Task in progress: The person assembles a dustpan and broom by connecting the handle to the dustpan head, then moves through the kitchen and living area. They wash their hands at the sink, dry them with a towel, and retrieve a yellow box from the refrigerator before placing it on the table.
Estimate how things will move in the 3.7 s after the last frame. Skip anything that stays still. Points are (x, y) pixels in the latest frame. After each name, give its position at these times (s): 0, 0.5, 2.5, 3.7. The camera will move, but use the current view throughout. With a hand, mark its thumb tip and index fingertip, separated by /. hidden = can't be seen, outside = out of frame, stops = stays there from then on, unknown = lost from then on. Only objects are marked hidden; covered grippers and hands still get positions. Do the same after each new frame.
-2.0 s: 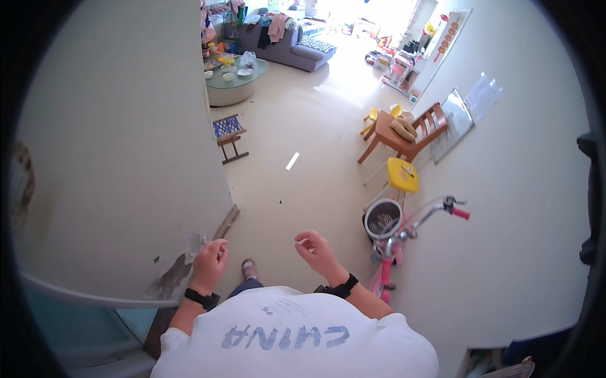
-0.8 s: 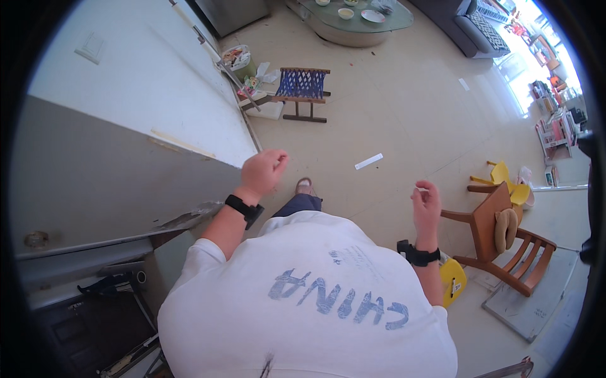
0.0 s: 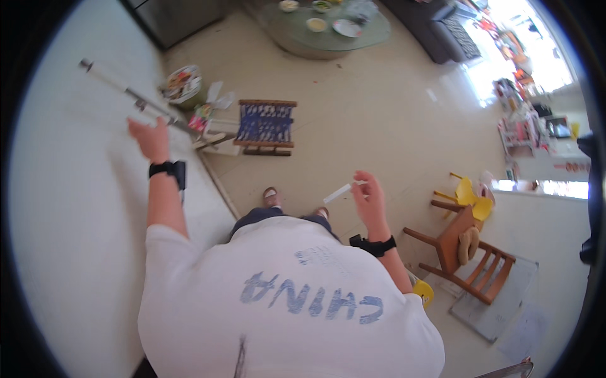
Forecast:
broom with white grip and metal shaft: (156, 109) (156, 109) (240, 77) (402, 107)
long-handled cream dustpan: (218, 139) (221, 138) (223, 135) (282, 78)
left hand: (159, 116)/(128, 120) (150, 115)/(134, 113) (178, 143)/(172, 138) (335, 46)/(334, 32)
right hand: (354, 185)/(356, 174) (336, 147)/(338, 149) (255, 47)/(256, 45) (426, 100)/(426, 98)

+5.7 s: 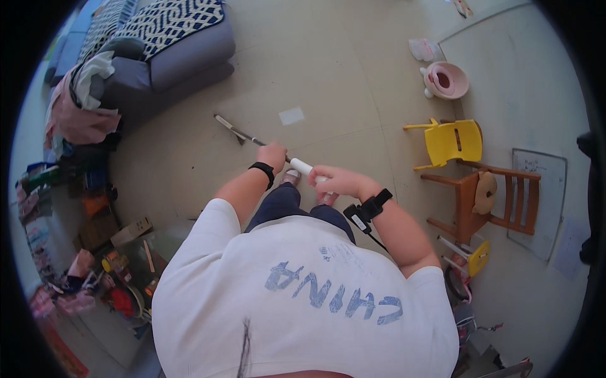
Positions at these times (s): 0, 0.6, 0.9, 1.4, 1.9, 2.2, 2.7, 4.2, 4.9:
broom with white grip and metal shaft: (260, 144) (358, 186) (389, 271) (408, 285) (414, 191) (422, 222) (398, 310) (402, 347) (392, 351)
small square white wrapper: (291, 115) (291, 115) (291, 115) (291, 115) (291, 115) (291, 115) (291, 115) (381, 313) (384, 283)
left hand: (283, 160)/(280, 157) (358, 213)/(358, 203) (372, 281)/(375, 276) (386, 283)/(390, 282) (396, 198)/(397, 193) (401, 229)/(404, 224) (378, 305)/(381, 305) (420, 320)/(418, 321) (412, 329)/(409, 331)
right hand: (317, 192)/(310, 185) (384, 247)/(380, 240) (384, 319)/(383, 313) (388, 327)/(389, 320) (418, 244)/(419, 235) (419, 268)/(420, 261) (387, 336)/(388, 333) (393, 348)/(396, 349) (386, 350)/(386, 353)

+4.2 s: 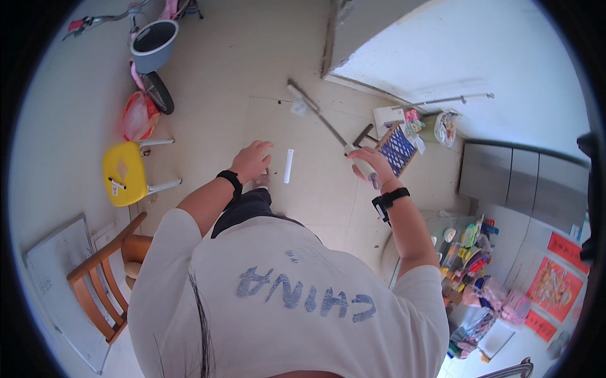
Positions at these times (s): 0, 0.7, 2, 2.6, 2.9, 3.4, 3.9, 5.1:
broom with white grip and metal shaft: (333, 131) (365, 188) (340, 215) (402, 176) (388, 181) (382, 198) (308, 195) (270, 87)
long-handled cream dustpan: (388, 120) (388, 120) (388, 120) (388, 120) (393, 121) (396, 117) (363, 103) (299, 116)
small square white wrapper: (300, 108) (280, 167) (280, 167) (280, 167) (280, 167) (280, 167) (280, 167) hidden
left hand: (268, 157)/(270, 147) (294, 158)/(298, 148) (384, 114)/(394, 109) (455, 97)/(459, 85) (465, 101)/(464, 92) (464, 91)/(462, 88) (440, 73)/(439, 69) (367, 86)/(371, 83)
right hand: (355, 167)/(351, 159) (374, 220)/(378, 214) (321, 249)/(327, 250) (389, 193)/(396, 195) (376, 195)/(380, 199) (369, 217)/(366, 221) (284, 210)/(284, 216) (231, 87)/(241, 94)

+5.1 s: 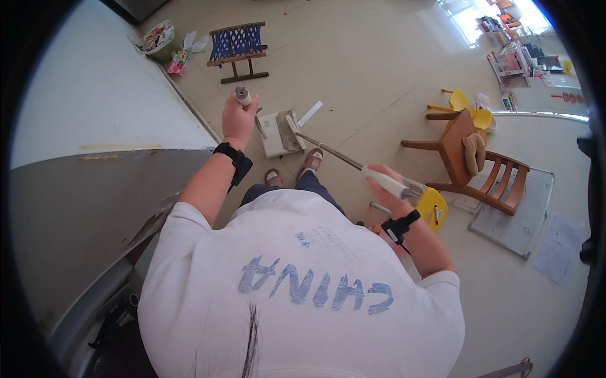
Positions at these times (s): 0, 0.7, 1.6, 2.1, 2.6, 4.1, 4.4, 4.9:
broom with white grip and metal shaft: (343, 157) (345, 145) (349, 137) (347, 122) (396, 46) outside outside outside
long-handled cream dustpan: (279, 133) (276, 134) (274, 133) (276, 130) (303, 69) (141, 25) (129, 10) (124, 3)
long white paper strip: (310, 113) (310, 113) (284, 132) hidden hidden hidden hidden hidden
left hand: (257, 99)/(246, 99) (249, 112)/(243, 109) (244, 119)/(240, 112) (255, 103)/(252, 101) (252, 6)/(251, 7) (172, 6)/(174, 5) outside outside
right hand: (372, 179)/(370, 168) (353, 167)/(353, 156) (351, 161)/(352, 150) (378, 141)/(379, 131) (418, 62)/(419, 53) outside outside outside

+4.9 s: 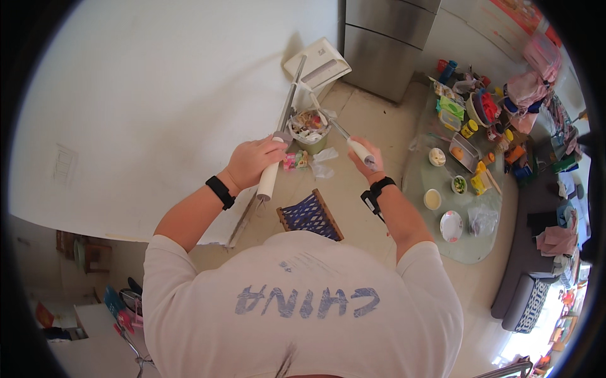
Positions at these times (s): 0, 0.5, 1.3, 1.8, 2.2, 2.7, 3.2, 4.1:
broom with white grip and metal shaft: (339, 129) (368, 124) (318, 169) (254, 178) (210, 191) (186, 195) (214, 266) (214, 266)
long-handled cream dustpan: (316, 65) (281, 132) (269, 198) (265, 212) (266, 223) (268, 222) (269, 215) (262, 230)
left hand: (275, 163)/(280, 158) (253, 196)/(256, 185) (239, 208)/(238, 202) (229, 198)/(225, 195) (232, 208)/(230, 197) (235, 214)/(232, 202) (231, 195)/(230, 189) (283, 208)/(278, 210)
right hand: (350, 149)/(354, 139) (376, 137)/(380, 131) (325, 159)/(333, 162) (256, 172)/(264, 166) (203, 197)/(214, 190) (174, 194)/(186, 187) (197, 180)/(207, 169) (368, 315)/(369, 312)

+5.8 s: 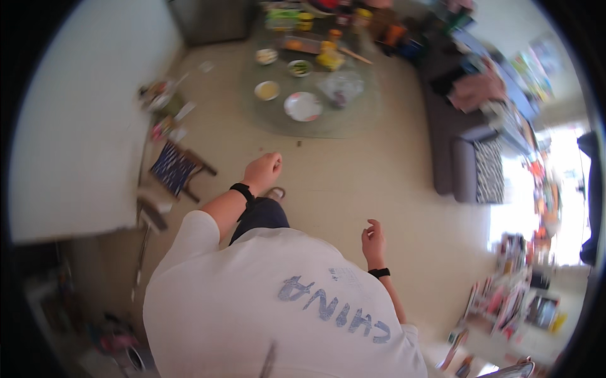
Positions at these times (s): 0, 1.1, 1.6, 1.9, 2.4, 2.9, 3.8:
broom with white grip and metal shaft: (142, 250) (142, 250) (142, 250) (142, 250) (142, 250) (148, 265) (116, 293)
long-handled cream dustpan: (153, 208) (153, 208) (153, 208) (153, 208) (153, 208) (155, 193) (120, 230)
left hand: (279, 166)/(277, 163) (153, 311)/(150, 308) (134, 321)/(132, 319) (130, 321)/(129, 320) (137, 310)/(136, 309) (145, 311)/(145, 310) (111, 299)/(109, 295)
right hand: (365, 230)/(367, 223) (181, 256)/(180, 254) (132, 257)/(132, 256) (125, 264)/(126, 263) (143, 264)/(144, 261) (149, 261)/(150, 259) (123, 277)/(121, 275)

